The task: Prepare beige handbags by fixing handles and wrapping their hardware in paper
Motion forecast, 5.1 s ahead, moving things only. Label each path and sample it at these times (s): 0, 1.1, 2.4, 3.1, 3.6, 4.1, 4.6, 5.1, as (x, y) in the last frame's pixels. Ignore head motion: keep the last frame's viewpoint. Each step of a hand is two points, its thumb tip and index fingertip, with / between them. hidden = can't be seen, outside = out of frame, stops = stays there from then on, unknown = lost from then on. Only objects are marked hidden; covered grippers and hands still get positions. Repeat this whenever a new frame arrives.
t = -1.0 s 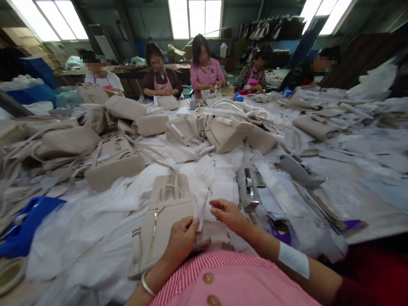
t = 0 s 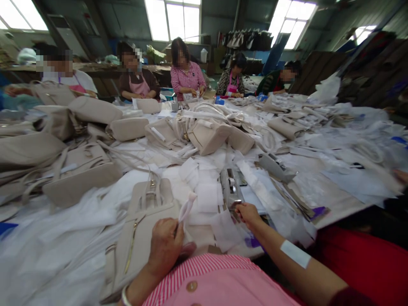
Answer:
beige handbag with gold zipper: (145, 234) (141, 240) (145, 235) (150, 244) (164, 236) (160, 242) (143, 259) (144, 246)
small white wrapping paper: (186, 209) (191, 212) (178, 218) (182, 216) stops
small white wrapping paper: hidden hidden hidden hidden (222, 230) (203, 207) (122, 231) (122, 247)
left hand: (181, 224)/(180, 235) (180, 228)/(182, 222) (171, 219)/(178, 232) (113, 258)/(105, 264) (136, 240)/(136, 231) (133, 235)/(139, 229) (116, 243)/(121, 245) (122, 229)/(116, 229)
right hand: (237, 209)/(238, 212) (183, 226)/(183, 234) (179, 221)/(181, 232) (193, 227)/(196, 235) (228, 231)/(233, 221) (205, 207)/(203, 206) (123, 240)/(124, 240) (119, 244)/(124, 246)

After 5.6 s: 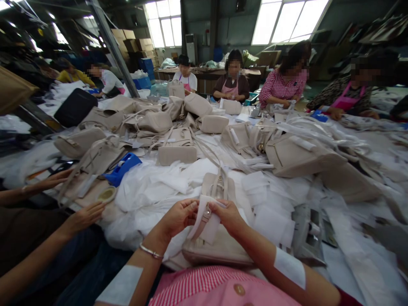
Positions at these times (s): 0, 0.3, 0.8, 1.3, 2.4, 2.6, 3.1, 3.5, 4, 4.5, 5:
beige handbag with gold zipper: (217, 231) (216, 232) (218, 234) (224, 233) (231, 229) (234, 227) (231, 230) (224, 233) (222, 228) (226, 235) (227, 239)
small white wrapping paper: (207, 218) (209, 222) (209, 210) (214, 220) (222, 215) (223, 214) (221, 215) (226, 223) (227, 222) (221, 220) (212, 223)
left hand: (201, 206)/(206, 208) (213, 210)/(212, 224) (212, 211)/(212, 223) (216, 226)/(213, 224) (222, 222)/(216, 228) (223, 222)/(217, 228) (222, 221)/(217, 227) (222, 227)/(219, 230) (221, 232)/(223, 218) (223, 223)/(225, 227) (214, 216)/(218, 224)
right hand: (209, 204)/(209, 210) (210, 206)/(212, 215) (213, 219)/(210, 218) (214, 222)/(214, 212) (323, 244)/(322, 249) (329, 251)/(328, 254) (309, 268)/(314, 279) (235, 229)/(237, 238) (225, 225)/(227, 236) (225, 224)/(226, 225) (222, 219)/(220, 225)

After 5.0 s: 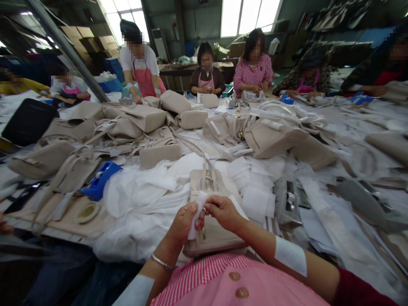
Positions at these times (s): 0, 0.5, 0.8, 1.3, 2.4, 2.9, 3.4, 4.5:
beige handbag with gold zipper: (214, 223) (212, 225) (213, 223) (211, 218) (223, 216) (223, 215) (222, 218) (214, 214)
small white wrapping paper: (198, 212) (202, 216) (203, 215) (207, 211) (209, 208) (207, 204) (207, 205) (211, 210)
left hand: (198, 205)/(204, 211) (200, 212)/(207, 205) (201, 223)/(203, 232) (201, 223)/(206, 231) (206, 220)/(206, 230) (205, 217)/(204, 221) (206, 218)/(205, 225) (203, 221)/(204, 219)
right hand: (207, 207)/(206, 212) (206, 203)/(209, 211) (207, 201)/(212, 209) (201, 220)/(201, 221) (291, 189)/(288, 188) unknown

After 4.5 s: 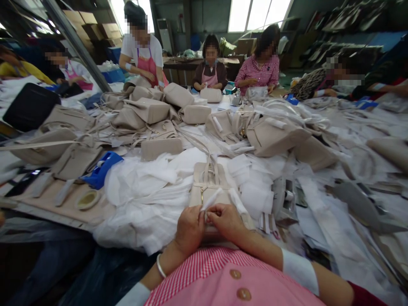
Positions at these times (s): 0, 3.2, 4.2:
beige handbag with gold zipper: (214, 206) (217, 193) (213, 205)
left hand: (202, 212)/(204, 210) (177, 175)/(184, 176) (195, 197)/(196, 202)
right hand: (209, 214)/(206, 216) (189, 71)/(176, 68) (206, 182)/(193, 173)

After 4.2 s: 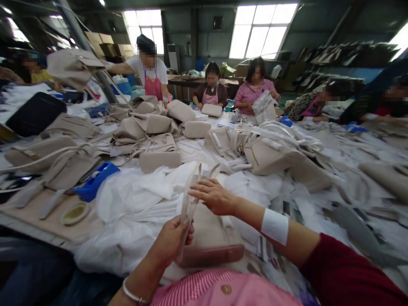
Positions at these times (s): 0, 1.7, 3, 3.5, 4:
beige handbag with gold zipper: (209, 229) (197, 206) (201, 208) stops
left hand: (191, 219)/(192, 224) (174, 197)/(175, 197) (153, 188)/(151, 188) (155, 190)/(155, 188) (156, 188)/(154, 187)
right hand: (203, 203)/(191, 193) (201, 200)/(201, 210) (202, 204)/(200, 213) stops

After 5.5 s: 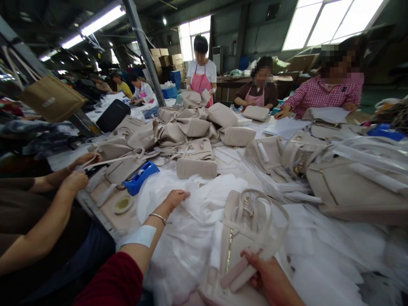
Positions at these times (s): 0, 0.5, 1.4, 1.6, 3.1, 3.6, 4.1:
beige handbag with gold zipper: (244, 253) (244, 252) (247, 269) (256, 287) (234, 299) (227, 265) (241, 279)
long white wrapping strip: hidden (190, 186) (157, 138) (115, 77) outside stops
left hand: (190, 193)/(188, 199) (188, 185)/(185, 188) unknown
right hand: (247, 248)/(242, 257) (249, 248)/(243, 256) (257, 258)/(250, 263) (266, 267)/(256, 268) (245, 269)/(236, 264) (236, 256)/(232, 253) (241, 259)/(234, 255)

